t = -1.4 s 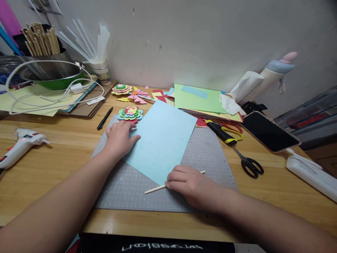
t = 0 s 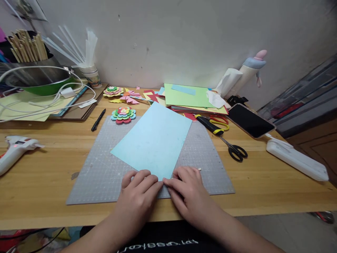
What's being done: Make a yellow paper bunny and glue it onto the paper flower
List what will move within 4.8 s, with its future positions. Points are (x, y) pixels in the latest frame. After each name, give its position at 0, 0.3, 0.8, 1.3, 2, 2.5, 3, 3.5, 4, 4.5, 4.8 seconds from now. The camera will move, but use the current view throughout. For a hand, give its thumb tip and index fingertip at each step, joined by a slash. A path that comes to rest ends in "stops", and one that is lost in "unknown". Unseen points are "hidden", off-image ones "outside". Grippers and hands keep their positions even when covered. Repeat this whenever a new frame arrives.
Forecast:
thin wooden stick: (170, 179) (170, 179) (170, 180) (169, 181) (169, 182) (169, 182) (169, 182) (165, 184) (162, 184) (166, 182) (168, 182)
left hand: (159, 186)/(164, 185) (158, 188)/(165, 184) (159, 187)/(165, 185) (163, 181)/(165, 187) (164, 181)/(165, 188) (164, 181)/(165, 188) (163, 181)/(165, 188) (158, 180)/(159, 177) (138, 163)/(142, 162) (163, 183)/(162, 190) (164, 182)/(166, 188)
right hand: (170, 187)/(164, 185) (173, 184)/(165, 185) (179, 181)/(172, 178) (185, 175)/(179, 180) (180, 178)/(174, 183) (187, 177)/(183, 180) (181, 177)/(178, 184) (172, 191)/(164, 185) (173, 181)/(166, 188) (171, 181)/(166, 187) (180, 178)/(178, 184)

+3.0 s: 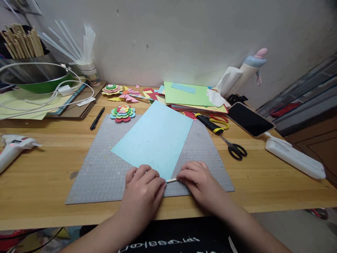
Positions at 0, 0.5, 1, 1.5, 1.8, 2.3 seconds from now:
thin wooden stick: (170, 181) (165, 182) (162, 183) (166, 181) (169, 181) (169, 181)
left hand: (164, 180)/(166, 187) (159, 179)/(160, 176) (138, 162)/(142, 160) (163, 181)/(162, 188) (165, 181)/(166, 186) (164, 180)/(166, 186)
right hand: (182, 176)/(178, 183) (173, 189)/(165, 183) (174, 180)/(166, 187) (172, 179)/(167, 185) (181, 177)/(178, 183) (185, 175)/(181, 182)

